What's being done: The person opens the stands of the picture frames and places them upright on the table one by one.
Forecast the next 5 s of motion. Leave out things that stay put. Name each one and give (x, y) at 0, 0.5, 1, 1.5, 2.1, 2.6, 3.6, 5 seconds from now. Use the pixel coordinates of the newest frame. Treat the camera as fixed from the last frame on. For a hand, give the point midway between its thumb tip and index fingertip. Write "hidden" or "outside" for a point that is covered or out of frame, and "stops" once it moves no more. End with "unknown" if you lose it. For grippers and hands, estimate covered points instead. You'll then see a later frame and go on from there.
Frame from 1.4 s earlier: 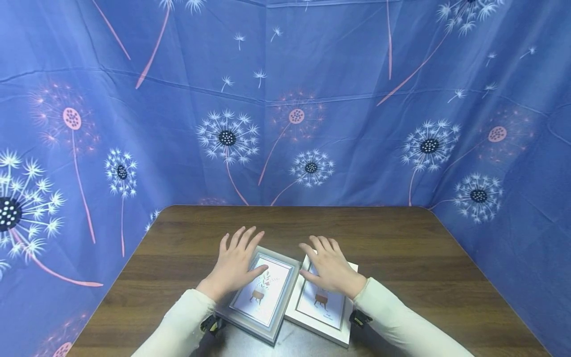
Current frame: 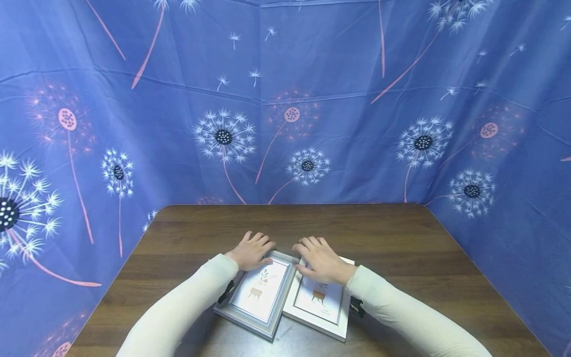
silver picture frame: (257, 292) (257, 292) (258, 288) (257, 282) (257, 274) (257, 271) (258, 267) (280, 254)
left hand: (279, 257) (279, 259) (275, 255) (272, 247) (269, 236) (268, 235) (263, 240) (271, 229)
right hand: (299, 260) (300, 261) (305, 253) (316, 244) (327, 240) (338, 238) (342, 240) (347, 230)

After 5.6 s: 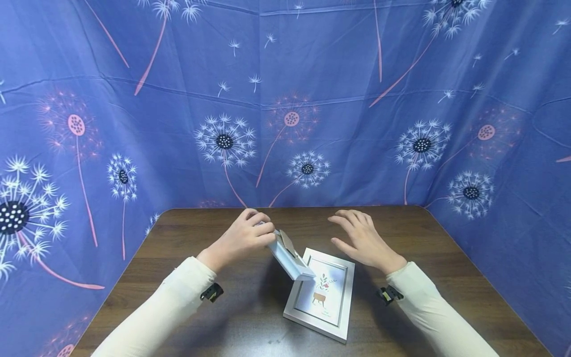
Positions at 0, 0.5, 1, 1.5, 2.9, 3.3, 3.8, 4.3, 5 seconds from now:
silver picture frame: (291, 258) (296, 258) (299, 257) (302, 259) (303, 263) (301, 261) (301, 261) (300, 265) (296, 259)
left hand: (276, 243) (278, 243) (283, 246) (287, 248) (289, 253) (286, 250) (286, 250) (290, 246) (286, 236)
right hand: (337, 231) (323, 235) (311, 240) (307, 243) (313, 242) (314, 236) (315, 236) (313, 236) (328, 233)

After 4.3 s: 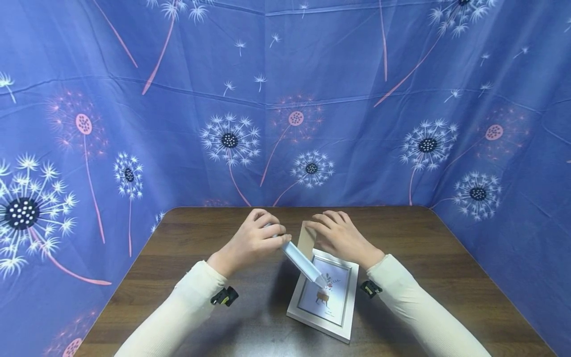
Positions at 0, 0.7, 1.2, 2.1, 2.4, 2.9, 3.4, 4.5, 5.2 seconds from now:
silver picture frame: (303, 263) (299, 257) (293, 252) (279, 253) (278, 253) (278, 254) (279, 255) (272, 247) (260, 240)
left hand: (293, 244) (290, 234) (288, 229) (285, 223) (283, 223) (283, 223) (283, 222) (276, 214) (263, 208)
right hand: (317, 235) (331, 232) (340, 232) (337, 241) (331, 248) (319, 261) (315, 266) (308, 258) (294, 250)

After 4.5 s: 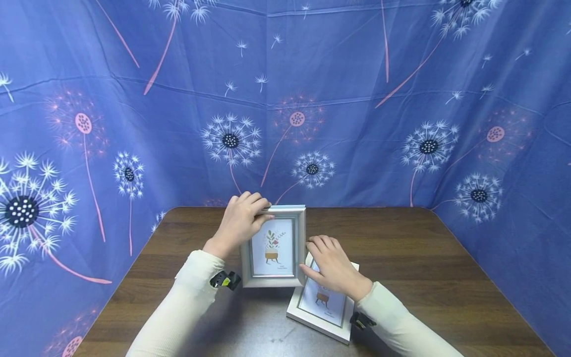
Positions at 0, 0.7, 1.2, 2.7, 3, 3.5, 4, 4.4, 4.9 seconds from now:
silver picture frame: (272, 247) (260, 240) (252, 237) (244, 241) stops
left hand: (276, 214) (264, 208) (255, 206) (246, 214) (246, 213) (246, 211) (246, 211) (247, 210) (249, 206)
right hand: (308, 259) (294, 250) (284, 246) (276, 249) (276, 249) (276, 249) (276, 249) (274, 250) (279, 249)

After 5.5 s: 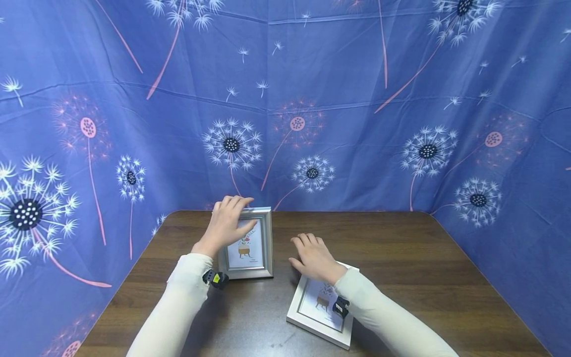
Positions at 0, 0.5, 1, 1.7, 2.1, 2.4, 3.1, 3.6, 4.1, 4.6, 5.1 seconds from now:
left hand: (259, 212) (275, 218) (293, 230) (310, 245) (317, 250) (319, 254) (325, 257) (327, 263) (328, 262) (327, 266) (326, 270)
right hand: (295, 251) (314, 252) (331, 252) (344, 253) (348, 254) (351, 252) (358, 252) (359, 256) (355, 259) stops

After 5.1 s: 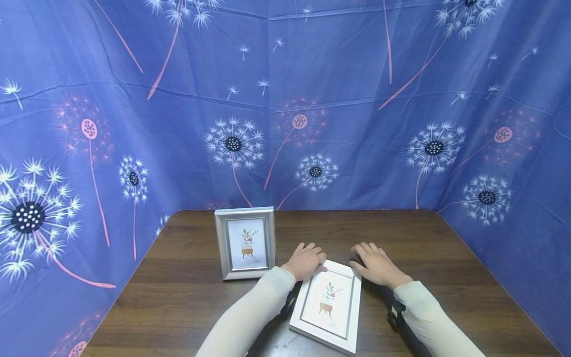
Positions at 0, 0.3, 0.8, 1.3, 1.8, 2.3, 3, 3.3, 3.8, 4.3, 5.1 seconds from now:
white picture frame: (327, 302) (327, 303) (328, 301) (328, 299) (328, 298) (330, 292) (331, 285) (332, 280) (331, 271) (329, 271) (327, 266)
left hand: (330, 270) (331, 269) (332, 264) (329, 261) (327, 257) (326, 253) (324, 250) (325, 245) (325, 238) (326, 240) (326, 247)
right hand: (358, 260) (359, 258) (364, 250) (365, 246) (367, 242) (370, 240) (376, 239) (378, 238) (379, 240) (378, 244) (376, 248)

